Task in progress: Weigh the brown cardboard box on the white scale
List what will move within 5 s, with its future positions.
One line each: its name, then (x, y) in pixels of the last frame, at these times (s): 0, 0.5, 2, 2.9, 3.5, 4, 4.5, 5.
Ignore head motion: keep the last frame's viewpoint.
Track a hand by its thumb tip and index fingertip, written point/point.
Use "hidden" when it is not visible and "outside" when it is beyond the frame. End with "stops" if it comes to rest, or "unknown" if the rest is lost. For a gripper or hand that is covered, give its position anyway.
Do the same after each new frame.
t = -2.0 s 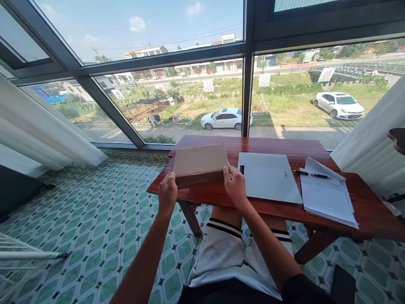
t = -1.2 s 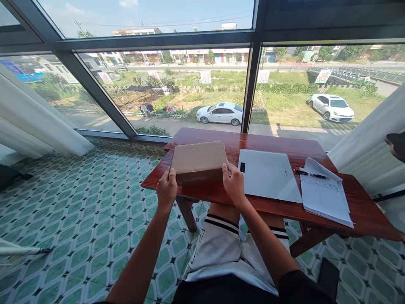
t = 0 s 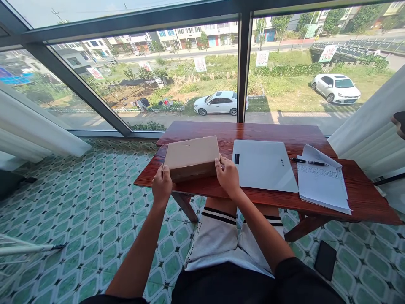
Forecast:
black pen: (310, 162) (310, 162) (345, 176) (334, 172) stops
left hand: (165, 165)/(166, 163) (188, 166)/(178, 149) (319, 223)/(337, 222) (317, 219)/(330, 216) stops
right hand: (217, 159)/(214, 156) (273, 150)/(266, 145) (330, 163)/(333, 167) (314, 164)/(317, 174) stops

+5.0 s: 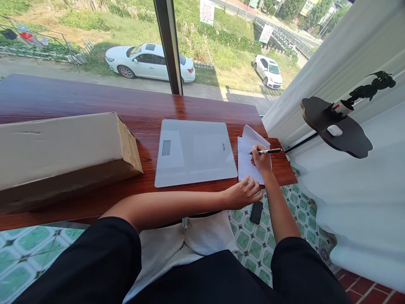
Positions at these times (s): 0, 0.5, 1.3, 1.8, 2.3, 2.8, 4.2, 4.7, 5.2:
black pen: (266, 151) (271, 154) (254, 151) (261, 142) (257, 141) (246, 140) (250, 144) stops
left hand: (251, 197)/(260, 192) (251, 196)/(261, 191) (251, 196)/(259, 191) (252, 196)/(260, 191) (253, 196)/(261, 191) (252, 196)/(260, 190) (158, 203)/(172, 193) outside outside
right hand: (253, 147)/(254, 155) (259, 144)/(257, 151) (256, 147)/(259, 137) (256, 144)/(270, 129) (260, 146)/(257, 140) (250, 143)/(246, 138) (238, 132)/(231, 136) (144, 147)/(155, 131) (122, 154)/(136, 141)

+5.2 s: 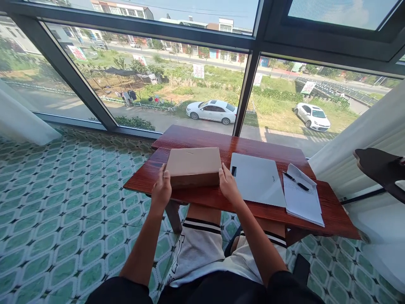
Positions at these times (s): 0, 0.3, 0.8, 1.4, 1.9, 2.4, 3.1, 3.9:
brown cardboard box: (194, 166) (193, 166) (193, 166) (202, 159) (231, 158) (254, 160) (264, 165) (264, 167)
left hand: (167, 170)/(165, 165) (167, 169)/(166, 167) (167, 169)/(165, 166) (174, 163)/(173, 157) (206, 160)/(204, 152) (231, 160)/(229, 152) (243, 164)/(241, 156) (236, 163)/(236, 157)
right hand: (220, 169)/(221, 163) (217, 169)/(217, 163) (218, 169)/(215, 164) (228, 165)/(225, 158) (257, 166)/(253, 161) (286, 170)/(274, 176) (296, 175)/(290, 184) (297, 176)/(286, 183)

